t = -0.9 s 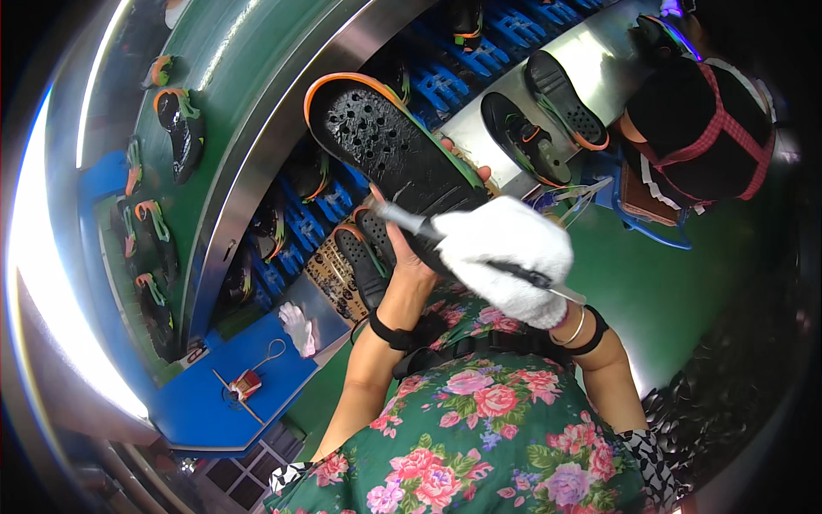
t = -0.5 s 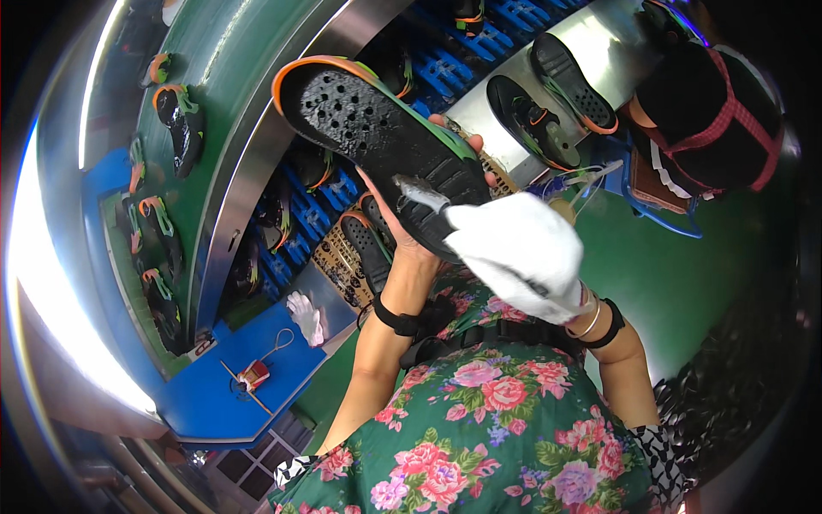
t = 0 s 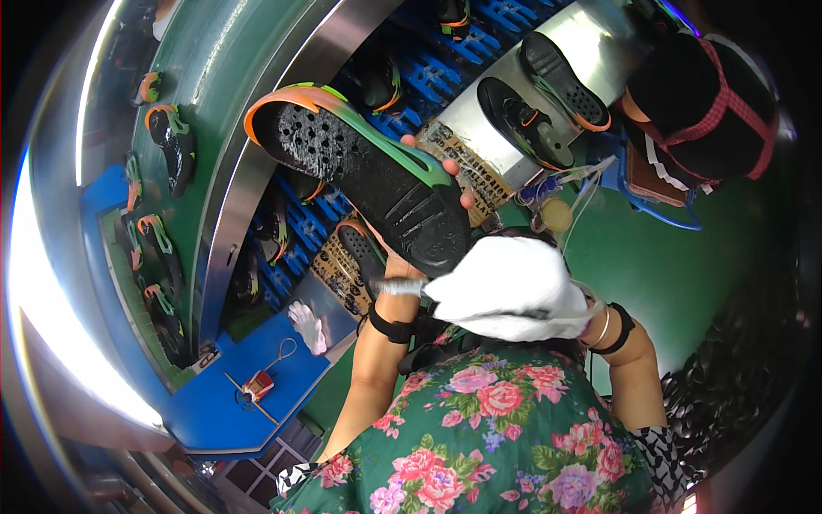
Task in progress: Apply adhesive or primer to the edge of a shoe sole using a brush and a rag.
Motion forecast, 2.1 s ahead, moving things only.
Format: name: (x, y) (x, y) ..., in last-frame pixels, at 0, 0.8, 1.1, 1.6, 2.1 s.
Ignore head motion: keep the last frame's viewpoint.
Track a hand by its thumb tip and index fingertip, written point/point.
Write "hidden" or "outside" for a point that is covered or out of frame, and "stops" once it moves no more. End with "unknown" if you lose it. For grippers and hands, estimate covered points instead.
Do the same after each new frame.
black shoe sole with orange and green rim: (363, 173) (396, 157) (404, 155) (449, 158) (442, 153)
glue brush with black handle: (475, 302) (481, 261) (481, 302) (481, 277) (497, 261)
left hand: (356, 182)/(405, 136) (335, 175)/(438, 130) (342, 167)/(445, 136) (368, 153)/(443, 139) (389, 152)/(453, 142)
right hand: (464, 318)/(442, 305) (479, 281)/(468, 263) (475, 317)/(457, 308) (480, 302)/(460, 288) (488, 279)/(481, 267)

